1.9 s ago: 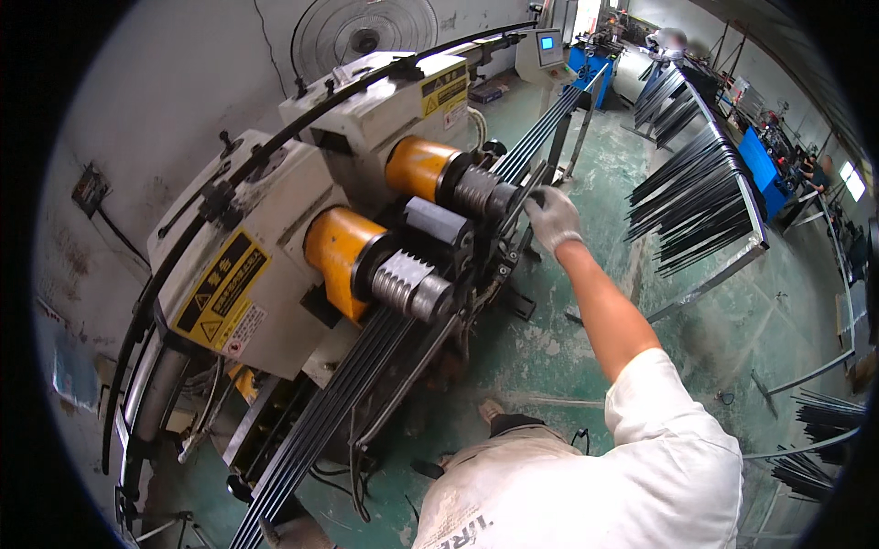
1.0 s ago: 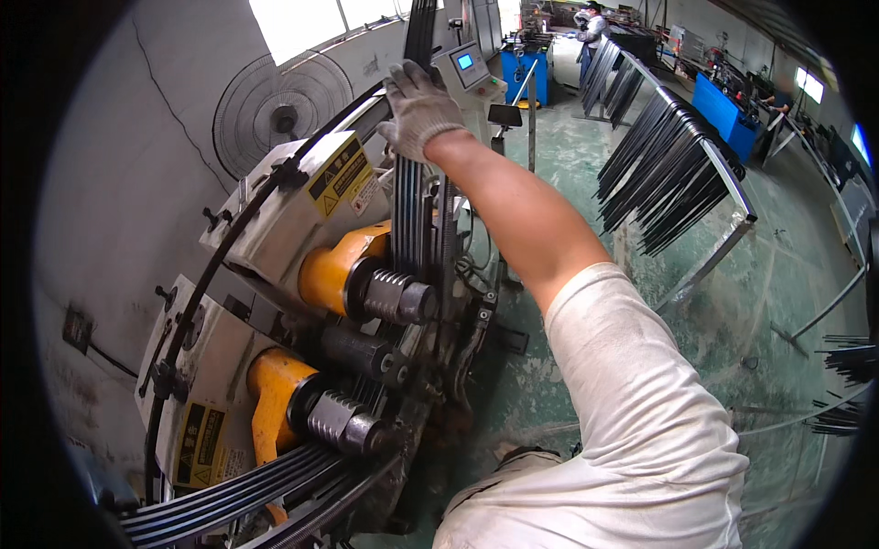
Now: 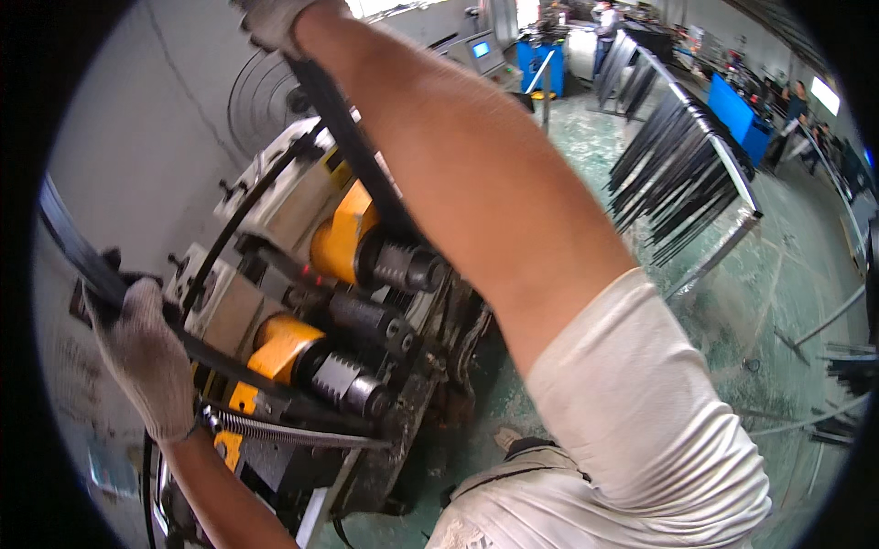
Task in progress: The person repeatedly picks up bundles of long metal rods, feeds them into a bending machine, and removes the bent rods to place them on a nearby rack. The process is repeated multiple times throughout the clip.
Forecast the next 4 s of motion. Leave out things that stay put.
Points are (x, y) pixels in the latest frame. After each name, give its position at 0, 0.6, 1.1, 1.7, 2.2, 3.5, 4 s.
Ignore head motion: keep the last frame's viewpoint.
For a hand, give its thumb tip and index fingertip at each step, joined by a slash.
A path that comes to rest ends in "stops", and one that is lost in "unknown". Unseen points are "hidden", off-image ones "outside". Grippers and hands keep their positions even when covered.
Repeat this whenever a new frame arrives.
bundle of black metal rods: (391, 357) (394, 354) (394, 354) (397, 350) (398, 364) (742, 270) (723, 189)
left hand: (140, 290)/(121, 267) (140, 297)/(120, 282) (143, 325)/(122, 304) (169, 350)/(167, 339) (177, 362)/(176, 351) (511, 482)/(516, 466) (635, 374)/(621, 368)
right hand: (246, 14)/(250, 4) outside/(226, 17) (232, 1)/(233, 18) (373, 131)/(378, 113) (406, 305)/(401, 300) (740, 248)/(739, 253) (733, 170)/(731, 179)

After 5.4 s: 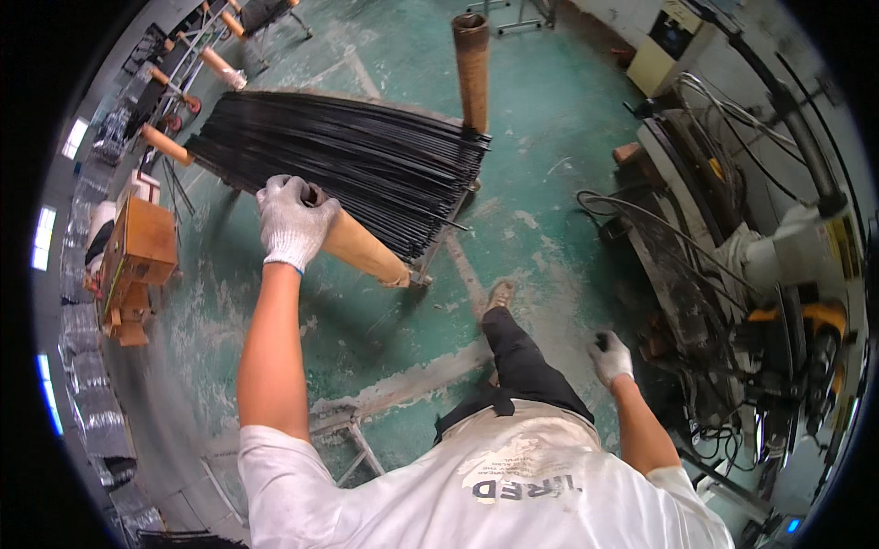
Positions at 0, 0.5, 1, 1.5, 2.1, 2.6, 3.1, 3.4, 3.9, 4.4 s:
bundle of black metal rods: hidden hidden hidden (323, 190) (333, 187) (369, 193) (448, 268) (520, 310) (653, 345) (711, 358)
left hand: (325, 202)/(307, 201) (327, 215)/(307, 207) (331, 230)/(310, 217) (330, 226)/(308, 214) (326, 218)/(308, 207) (378, 217)/(369, 210) (442, 268)/(445, 268) (432, 242)/(442, 252) (753, 263)/(739, 288) (846, 362)/(828, 360)
right hand: (592, 346)/(599, 336) (410, 217)/(411, 198) (376, 236)/(387, 214) (389, 233)/(394, 221) (390, 229)/(398, 227) (502, 249)/(516, 252) (655, 400)/(668, 396) (659, 399)/(665, 396) (643, 402)/(647, 397) (641, 392)/(646, 385)

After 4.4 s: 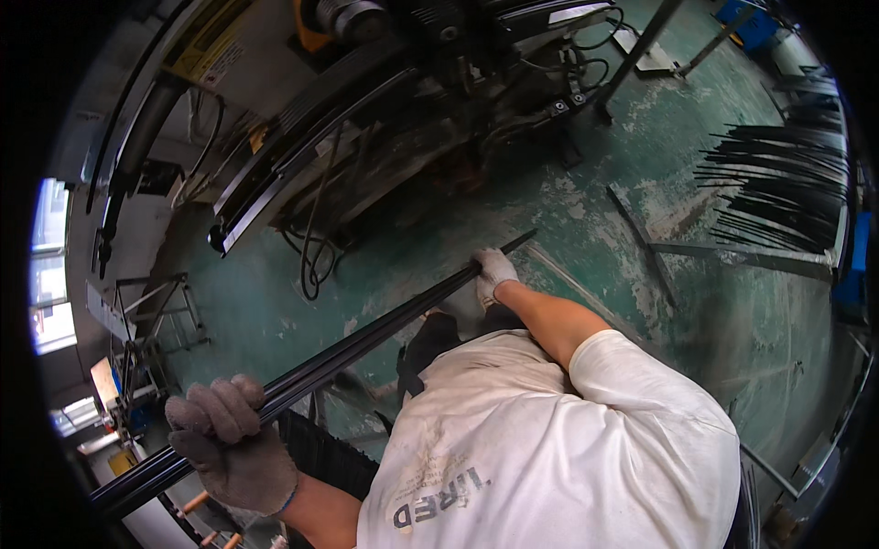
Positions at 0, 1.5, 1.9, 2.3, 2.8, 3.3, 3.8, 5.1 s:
bundle of black metal rods: (364, 340) (386, 60) (398, 64) (412, 41) (389, 66) (368, 98) (326, 123) (465, 150)
left hand: (174, 438)/(209, 438) (208, 233)/(216, 223) (214, 206)/(222, 197) (209, 208)/(217, 200) (223, 193)/(233, 179) (219, 201)/(227, 187) (182, 280)/(184, 267) (229, 293)/(239, 276)
right hand: (481, 270)/(473, 259) (469, 2)/(460, 8) (476, 10)/(466, 18) (467, 7)/(455, 9) (493, 26)/(483, 30) (509, 104)/(518, 110) (506, 172)/(508, 175) (487, 175)/(498, 172)

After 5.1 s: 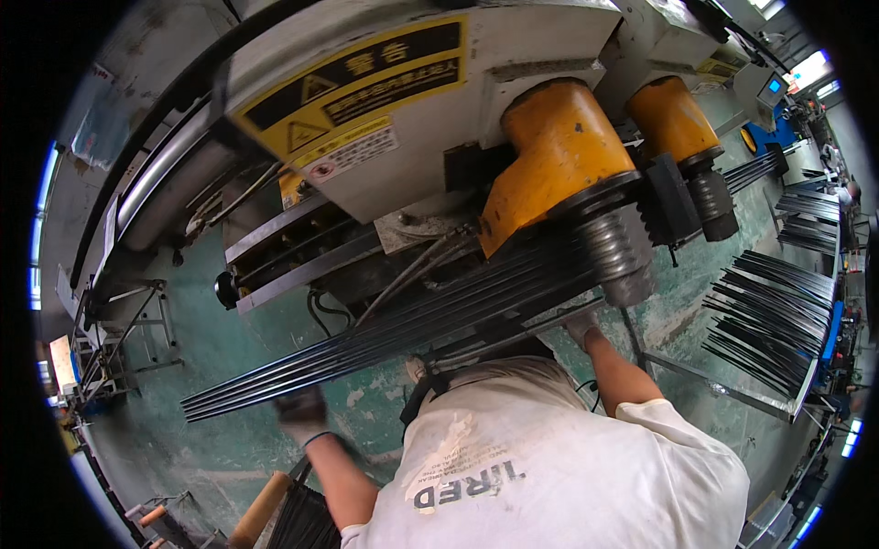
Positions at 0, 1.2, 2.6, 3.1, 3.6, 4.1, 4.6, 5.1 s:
bundle of black metal rods: (536, 281) (536, 281) (598, 222) (583, 211) (582, 216) (599, 224) (599, 202) (608, 224)
left hand: (268, 394)/(279, 373) (258, 367)/(272, 340) unknown
right hand: (555, 316)/(560, 309) (710, 251)/(709, 251) unknown

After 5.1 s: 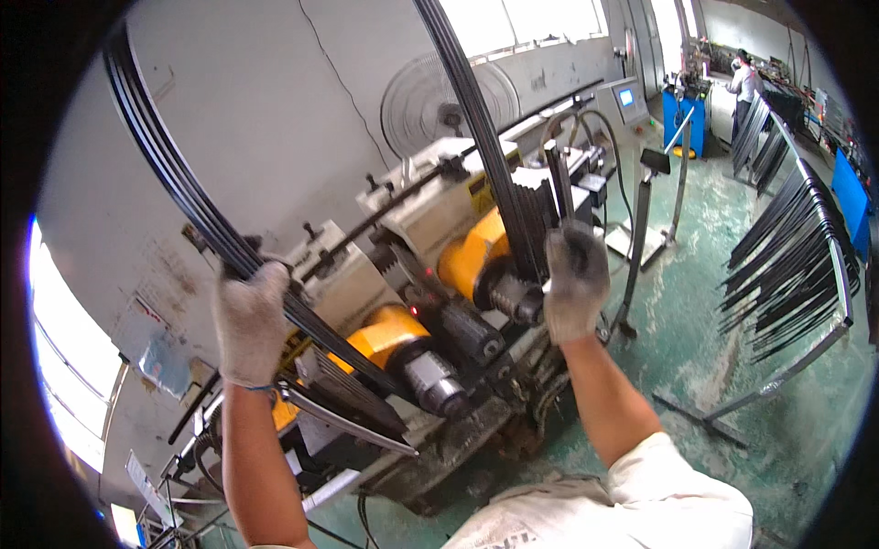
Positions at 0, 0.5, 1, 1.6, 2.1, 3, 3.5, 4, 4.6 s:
bundle of black metal rods: (488, 364) (480, 373) (495, 364) (798, 377) (833, 299) hidden hidden hidden hidden
left hand: (271, 265)/(261, 249) (255, 272)/(247, 262) (250, 291)/(255, 297) (514, 522)/(526, 514) (685, 444)/(677, 432) unknown
right hand: (546, 248)/(560, 234) (504, 349)/(503, 335) (496, 356)/(497, 341) (812, 356)/(810, 361) (856, 280)/(855, 273) (630, 480)/(628, 471) outside outside outside

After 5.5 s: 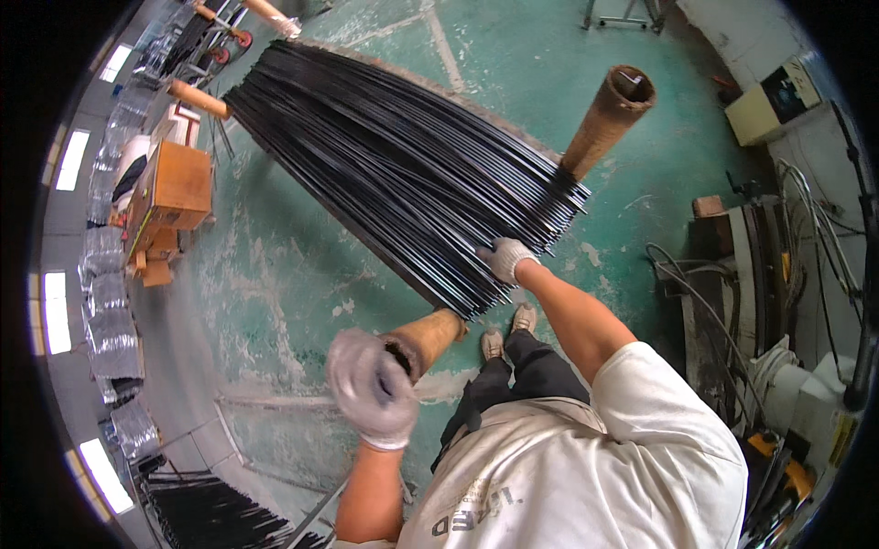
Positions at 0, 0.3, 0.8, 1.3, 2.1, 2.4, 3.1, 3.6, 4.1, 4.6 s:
bundle of black metal rods: (391, 178) (415, 211) (453, 304) (436, 287) (444, 291) (453, 290) (457, 299) (479, 307) (561, 396) (658, 491)
left hand: (386, 360)/(378, 346) (495, 383)/(499, 370) (502, 305)/(509, 313) (516, 350)/(523, 349) (506, 314)/(508, 314) (516, 334)/(519, 329) (511, 346)/(510, 340) (545, 356)/(551, 362) (508, 319)/(522, 335) (625, 382)/(625, 394)
right hand: (479, 253)/(495, 251) (548, 308)/(562, 312) (622, 477)/(638, 475) (568, 376)/(579, 371) (602, 418)/(603, 422) (585, 402)/(585, 411) (568, 341)/(573, 342) (580, 420)/(591, 410) (639, 483)/(638, 477) (677, 538)/(680, 535)

